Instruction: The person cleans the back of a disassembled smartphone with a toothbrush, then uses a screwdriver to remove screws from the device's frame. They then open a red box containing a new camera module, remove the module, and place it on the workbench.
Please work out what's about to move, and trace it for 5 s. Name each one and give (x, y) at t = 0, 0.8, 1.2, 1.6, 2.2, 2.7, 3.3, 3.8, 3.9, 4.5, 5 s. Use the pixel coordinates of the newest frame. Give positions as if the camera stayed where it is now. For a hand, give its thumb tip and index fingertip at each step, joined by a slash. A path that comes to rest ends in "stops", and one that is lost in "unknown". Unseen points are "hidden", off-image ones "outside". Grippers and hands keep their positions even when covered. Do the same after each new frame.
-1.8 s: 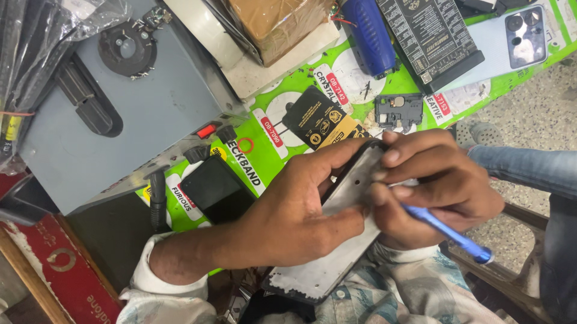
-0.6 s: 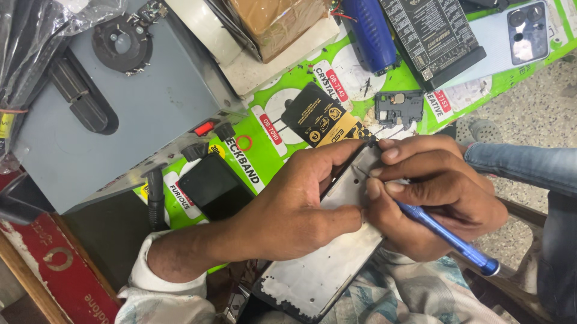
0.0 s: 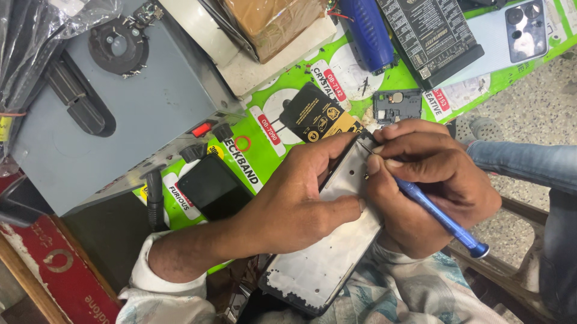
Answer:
disassembled smartphone frame: (331, 225) (334, 217) (333, 213) (333, 214) (332, 215) (349, 214) (333, 212) (328, 198) (328, 196) (331, 198) (265, 121)
blue precision screwdriver: (427, 205) (423, 197) (420, 200) (420, 201) (421, 214) (428, 219) (399, 233) (378, 252) (377, 254) (379, 269) (367, 66)
left hand: (360, 202)/(384, 155) (359, 194)/(382, 142) (334, 130)/(384, 139) (338, 131)/(378, 141) (345, 136)/(365, 168) (349, 150)/(399, 139) (333, 138)/(388, 136) (338, 133)/(389, 110) (333, 136)/(388, 107) (328, 144)/(395, 119) (184, 65)/(276, 59)
right hand: (371, 159)/(398, 167) (375, 142)/(400, 156) (374, 138)/(402, 157) (374, 144)/(399, 161) (370, 165)/(398, 174) (376, 174)/(407, 185) (345, 197)/(375, 205) (333, 210)/(359, 222) (332, 217)/(358, 223) (333, 224)/(355, 232) (365, 80)/(379, 94)

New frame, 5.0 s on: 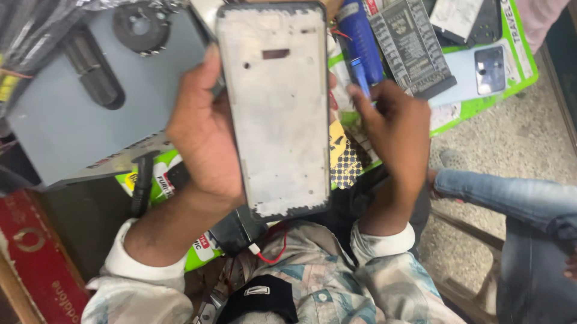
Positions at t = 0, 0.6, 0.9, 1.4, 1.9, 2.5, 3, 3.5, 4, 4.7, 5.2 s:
disassembled smartphone frame: (278, 112) (315, 138) (281, 98) (300, 100) (299, 106) (283, 110) (273, 98) (341, 206) (367, 181) (449, 275) (391, 161)
blue precision screwdriver: (362, 81) hidden hidden hidden hidden hidden hidden (337, 91) stops
left hand: (210, 52)/(293, 57) (266, 101)/(332, 61) (206, 64)/(271, 67) (223, 88)/(258, 64) (220, 63)/(298, 52) (199, 58)/(295, 46) (157, 63)/(273, 52) (366, 172)/(374, 144) (366, 177)/(383, 162) (376, 275)/(405, 245) (393, 154)/(402, 122)
right hand: (359, 93)/(370, 108) (377, 142)/(368, 132) (352, 145)/(343, 121) (355, 157)/(355, 132) (353, 162)/(352, 135) (360, 170)/(343, 138) (367, 154)/(354, 134) (424, 148)/(424, 143) (441, 146)/(429, 131) (491, 267)/(532, 234) (401, 142)/(438, 115)

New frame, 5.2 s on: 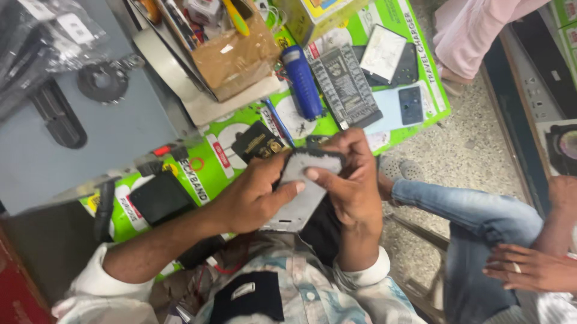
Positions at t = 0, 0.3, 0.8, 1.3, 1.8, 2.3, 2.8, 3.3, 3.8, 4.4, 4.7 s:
disassembled smartphone frame: (302, 191) (334, 204) (295, 157) (301, 156) (312, 156) (304, 156) (284, 179) (300, 183) (300, 182) (320, 166) (286, 190)
left hand: (301, 185)/(310, 157) (331, 191)/(337, 165) (286, 140)/(285, 121) (291, 150)/(280, 131) (307, 159)/(297, 141) (300, 153)/(291, 141) (223, 158)/(282, 117) (245, 153)/(323, 132) (247, 158)/(304, 132) (203, 187)/(200, 173) (257, 210)/(242, 180)
right hand: (310, 174)/(338, 150) (349, 167)/(362, 146) (350, 180)/(336, 169) (360, 180)/(341, 179) (356, 189)/(347, 181) (324, 209)/(342, 166) (329, 212)/(337, 213) (320, 227)/(325, 230) (335, 220)/(342, 224) (366, 176)/(371, 179) (347, 173)/(356, 173)

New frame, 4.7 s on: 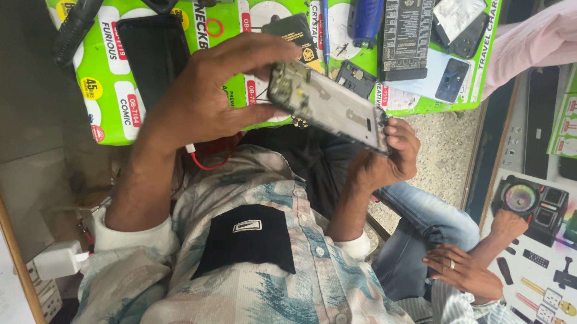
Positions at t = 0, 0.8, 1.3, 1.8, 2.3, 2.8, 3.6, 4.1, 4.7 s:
disassembled smartphone frame: (329, 108) (289, 61) (283, 58) stops
red packaging sleeve: hidden hidden hidden (367, 181) (329, 140) (355, 123) (190, 64) (249, 94) (342, 142)
black replacement screen with flex cable: hidden hidden hidden hidden hidden hidden (312, 95) (402, 125) (439, 107)
left hand: (279, 110)/(291, 58) (238, 40)/(225, 42) (237, 35)/(236, 46) (297, 95)/(298, 91) (353, 209)/(386, 121) (365, 125)/(383, 79) (198, 115)/outside (211, 163)/(285, 51) (342, 149)/(365, 138)
right hand: (379, 132)/(387, 138) (356, 128)/(358, 123) (277, 119)/(272, 112) (391, 206)/(387, 189) (364, 146)/(358, 118) (390, 145)/(399, 140) (338, 118)/(339, 98) (440, 154)/(446, 144) (462, 160)/(475, 140)

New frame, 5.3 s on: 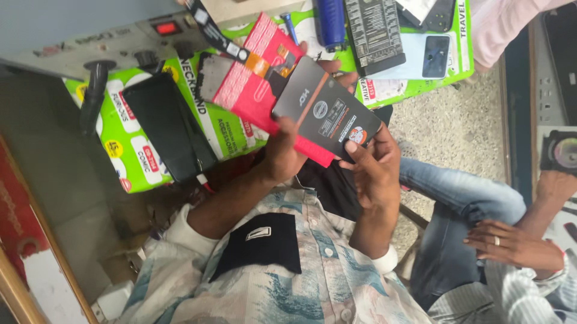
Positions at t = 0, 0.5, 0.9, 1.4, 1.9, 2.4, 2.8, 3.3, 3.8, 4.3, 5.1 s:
disassembled smartphone frame: (216, 76) (216, 76) (216, 76) (216, 76) (240, 92) (228, 89) (209, 94) (214, 94) (215, 97) (198, 98) (199, 92)
red packaging sleeve: (270, 90) (288, 106) (302, 116) (469, 120) (458, 128) (422, 120) (355, 100) (493, 69) (507, 91) (346, 95) (305, 94)
black replacement screen with flex cable: (326, 110) (329, 118) (334, 124) (474, 138) (467, 136) (440, 129) (385, 103) (516, 86) (523, 112) (376, 100) (333, 90)
left hand: (288, 121)/(305, 50) (326, 118)/(319, 68) (341, 132)/(327, 79) (287, 138)/(295, 97) (229, 110)/(239, 59) (248, 134)/(241, 107) (210, 132)/(188, 78) (207, 128)/(190, 81) (193, 131)/(184, 83) (183, 136)/(168, 89) (180, 134)/(162, 90)
right hand: (350, 143)/(357, 121) (334, 167)/(372, 100) (332, 164)/(343, 110) (438, 166)/(470, 134) (436, 172)/(465, 140) (419, 161)/(448, 130) (386, 136)/(398, 98) (462, 120)/(527, 79) (473, 149)/(526, 118) (375, 130)/(385, 91) (340, 128)/(337, 79)

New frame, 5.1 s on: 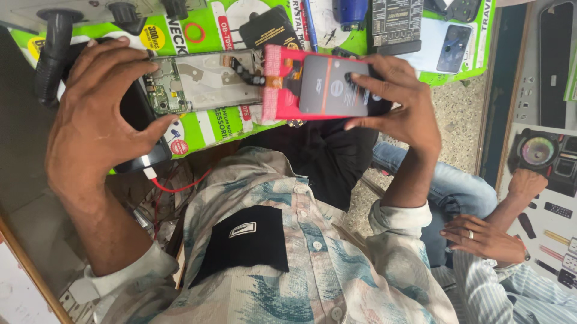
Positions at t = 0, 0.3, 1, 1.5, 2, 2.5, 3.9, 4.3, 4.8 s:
disassembled smartphone frame: (206, 83) (204, 90) (213, 85) (215, 89) (220, 89) (222, 85) (219, 65) (213, 69) (213, 69)
red packaging sleeve: (316, 87) (294, 84) (327, 96) (315, 51) (326, 34) (324, 40) (451, 93) (457, 111) (510, 148)
black replacement screen with flex cable: (347, 87) (326, 86) (363, 91) (357, 46) (366, 23) (364, 32) (494, 106) (492, 122) (530, 164)
left hand: (170, 122)/(151, 67) (170, 126)/(157, 72) (172, 121)/(159, 67) (169, 124)/(158, 73) (177, 125)/(167, 71) (256, 74)/(240, 44) (278, 91)/(263, 47) (241, 96)/(229, 42) (352, 122)/(354, 80)
right hand: (349, 128)/(355, 75) (330, 123)/(332, 82) (371, 128)/(372, 88) (371, 93)/(367, 42) (390, 66)/(384, 16) (381, 80)/(375, 28) (460, 155)/(500, 110) (459, 166)/(500, 127) (479, 196)/(530, 174)

